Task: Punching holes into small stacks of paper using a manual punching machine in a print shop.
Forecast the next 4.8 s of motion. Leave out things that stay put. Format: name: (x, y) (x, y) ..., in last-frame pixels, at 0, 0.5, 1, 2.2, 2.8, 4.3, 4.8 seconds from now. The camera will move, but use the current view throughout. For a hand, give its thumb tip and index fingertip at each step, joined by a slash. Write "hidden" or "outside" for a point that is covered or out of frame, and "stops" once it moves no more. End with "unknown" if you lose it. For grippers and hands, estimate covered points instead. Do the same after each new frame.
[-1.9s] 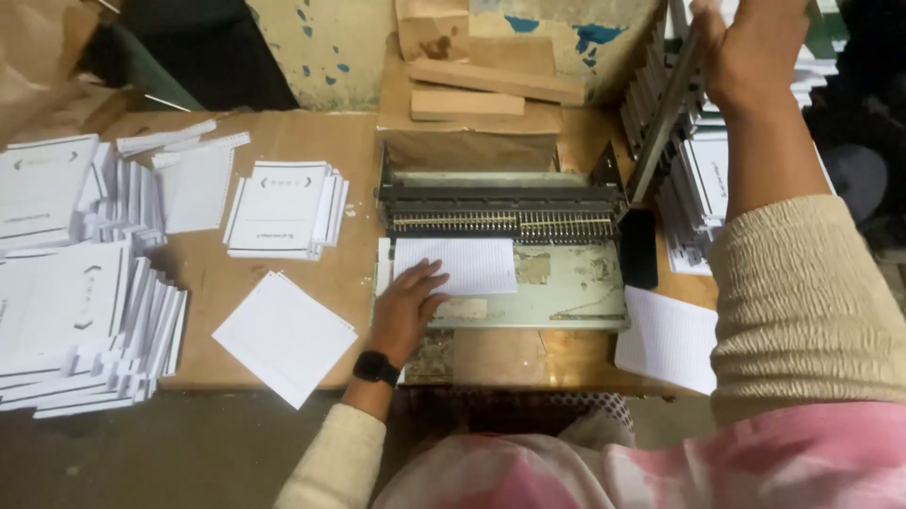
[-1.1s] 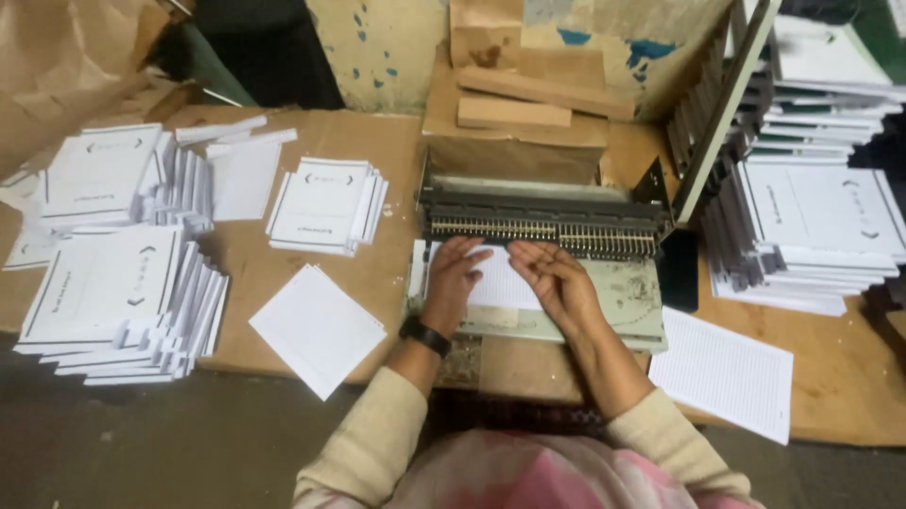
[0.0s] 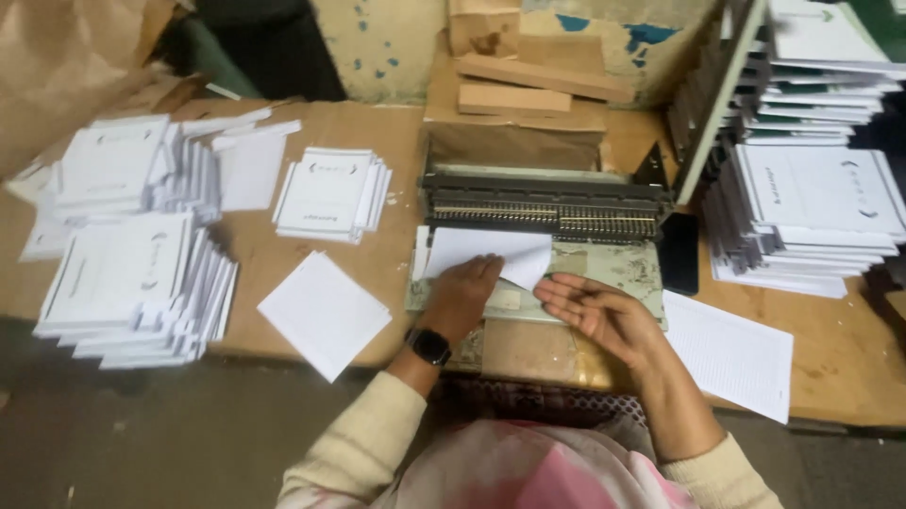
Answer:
small stack of lined sheets: (488, 259) (311, 303) (321, 314) stops
small stack of lined sheets: (728, 356) (728, 356) (728, 356) (729, 345) (726, 347) (527, 259) (487, 255)
left hand: (486, 298)/(499, 265) (282, 323)/(281, 330) (298, 330)/(277, 321) (775, 362)/(746, 356) (784, 376)/(762, 362) (523, 288)/(524, 280) (498, 285)/(495, 271)
right hand: (585, 306)/(552, 278) (631, 338)/(604, 318) (737, 370)/(725, 362) (773, 414)/(783, 420) (774, 402)/(789, 386) (585, 267)/(587, 256) (539, 259)/(547, 247)

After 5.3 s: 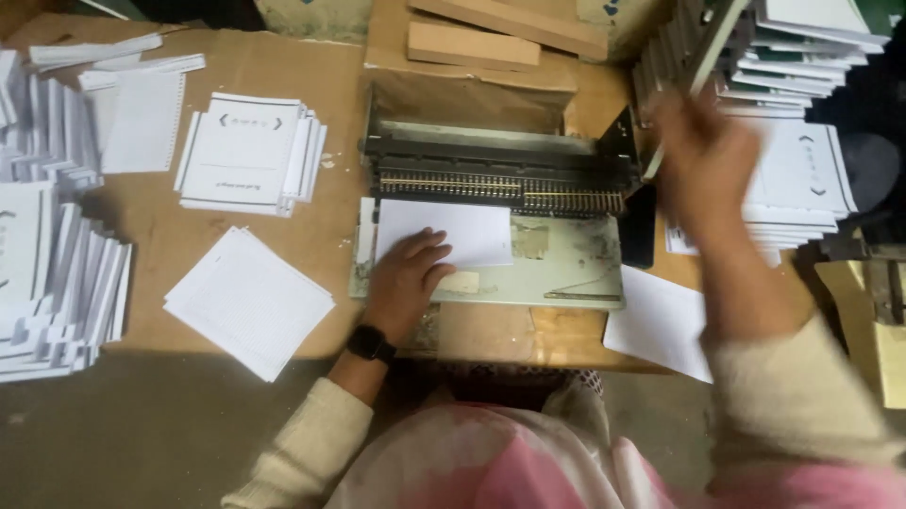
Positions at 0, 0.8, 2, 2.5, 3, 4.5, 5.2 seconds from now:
long metal punch lever: (699, 78) (668, 260) (700, 84) stops
small stack of lined sheets: (443, 233) (442, 227) (446, 238) (446, 235) (446, 232) (253, 294) (253, 294)
left hand: (453, 266)/(449, 251) (450, 263)/(449, 243) (445, 223)/(433, 197) (442, 230)/(433, 194) (457, 262)/(464, 233) (689, 350)/(704, 334) (727, 330)/(692, 315)
right hand: (656, 93)/(652, 106) (672, 350)/(709, 333) (532, 235)/(529, 209) (536, 253)/(532, 209) (551, 282)/(517, 249) (712, 374)/(706, 377) (715, 376)/(729, 385)

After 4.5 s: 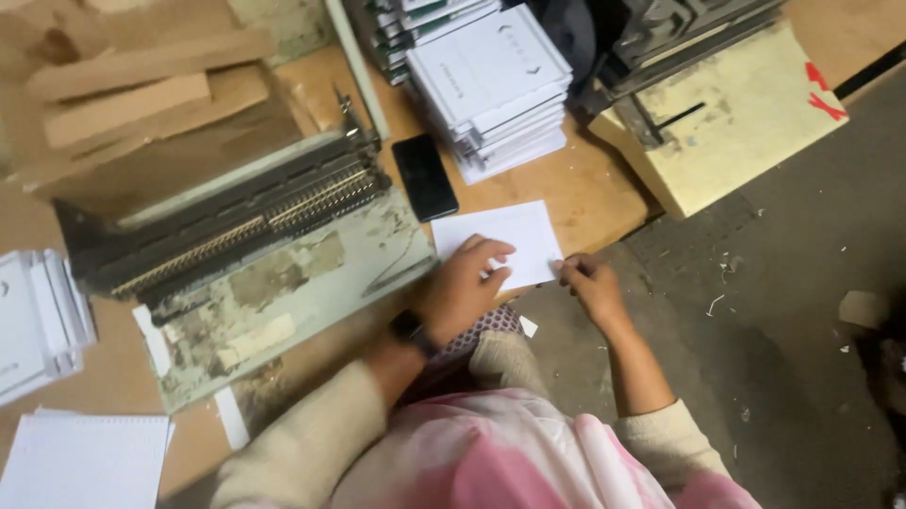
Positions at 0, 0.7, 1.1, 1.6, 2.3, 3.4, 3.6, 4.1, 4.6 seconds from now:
small stack of lined sheets: (495, 246) (497, 240) (498, 243) (495, 243) (496, 242) (477, 238) (391, 241) (335, 253) (275, 286)
left hand: (504, 269)/(507, 249) (541, 228)/(516, 229) (534, 230)/(519, 238) (541, 232)/(523, 237) (532, 233)/(520, 241) (416, 255)/(396, 234) (327, 267)/(329, 263) (293, 290)/(288, 280) (244, 317)/(230, 306)
right hand: (564, 266)/(564, 270) (539, 277)/(556, 276) (541, 275)/(561, 273) (538, 278)/(556, 276) (540, 281)/(560, 273) (539, 242)/(546, 228) (457, 227)/(463, 203) (399, 237)/(397, 213) (352, 268)/(358, 242)

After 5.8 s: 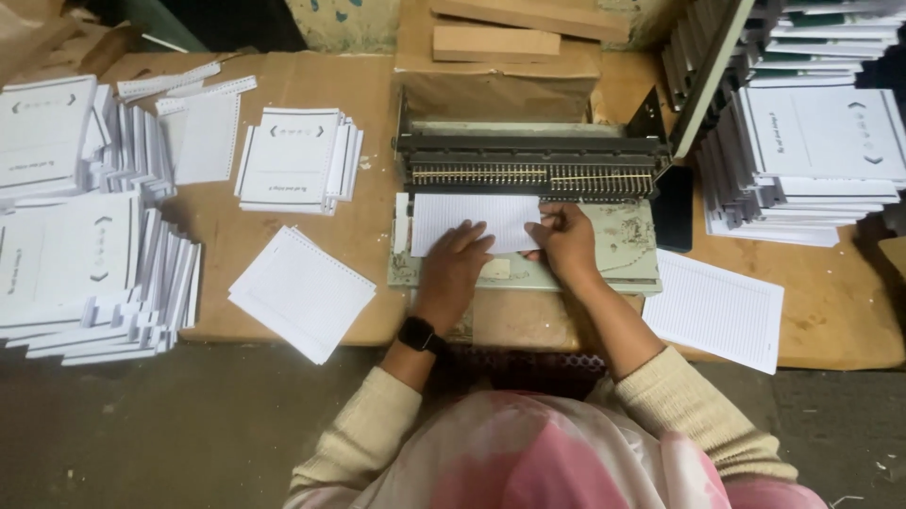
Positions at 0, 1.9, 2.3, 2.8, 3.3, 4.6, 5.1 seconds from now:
long metal punch lever: (713, 73) (725, 40) (707, 79) stops
small stack of lined sheets: (476, 225) (474, 222) (472, 221) (471, 223) (473, 226) (297, 291) (297, 291)
left hand: (492, 256)/(494, 240) (484, 254)/(485, 235) (483, 252)/(481, 234) (482, 254)/(480, 236) (483, 254)/(482, 238) (288, 310)/(256, 302) (730, 332)/(749, 323)
right hand: (531, 224)/(542, 211) outside (573, 233)/(565, 215) (556, 223)/(559, 197) (555, 242)/(553, 195) (791, 352)/(794, 341) (775, 359)/(772, 363)

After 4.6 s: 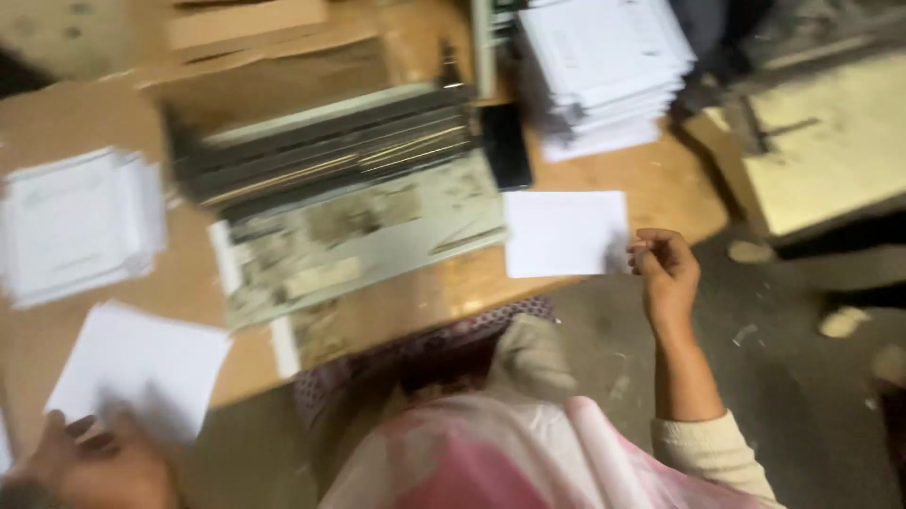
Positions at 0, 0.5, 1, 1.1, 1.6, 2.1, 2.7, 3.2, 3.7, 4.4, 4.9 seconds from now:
long metal punch lever: (483, 42) (483, 42) (483, 42) (483, 42) (483, 42) (483, 42) (483, 42) (483, 42) (483, 42) (520, 134) (538, 178)
small stack of lined sheets: (566, 233) (574, 231) (564, 230) (562, 230) (569, 231) (600, 237) (370, 228) (358, 214) (303, 229) stops
left hand: (124, 398)/(74, 405) (588, 250)/(600, 237) (609, 224)/(585, 222) (605, 224)/(584, 223) (610, 228)/(593, 226) (536, 271)/(536, 270) (378, 277)/(383, 268) (366, 248)/(369, 237) (327, 255)/(325, 247) (324, 259)/(322, 248) (320, 257)/(317, 247)
right hand: (641, 251)/(640, 240) (634, 259)/(634, 263) (611, 270)/(626, 272) (610, 272)/(625, 274) (614, 266)/(632, 247) (647, 263)/(655, 253) (442, 222)/(446, 209) (423, 202)/(425, 188) (365, 211)/(373, 191) unknown

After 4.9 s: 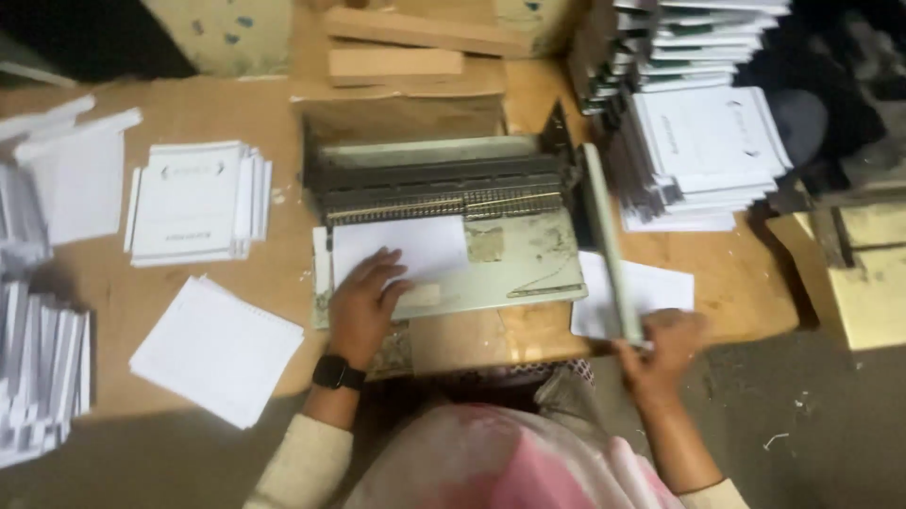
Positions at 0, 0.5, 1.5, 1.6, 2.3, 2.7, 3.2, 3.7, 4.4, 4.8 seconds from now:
long metal punch lever: (612, 247) (646, 86) (605, 102) stops
small stack of lined sheets: (401, 252) (401, 255) (391, 259) (394, 261) (376, 267) (223, 339) (202, 341) stops
left hand: (406, 280)/(405, 271) (411, 287)/(406, 273) (405, 286)/(399, 279) (405, 286)/(399, 279) (306, 314)/(323, 300) (182, 366)/(175, 373) (269, 337)/(261, 324) (659, 326)/(664, 315) (683, 307)/(657, 305) (678, 310)/(659, 312)
right hand: (620, 339)/(643, 328) (725, 21)/outside (453, 246)/(442, 215) (453, 253)/(443, 214) (558, 286)/(543, 268) (608, 310)/(600, 296) (706, 348)/(709, 343) (698, 351)/(697, 359) (680, 362)/(686, 365) (678, 358)/(700, 348)

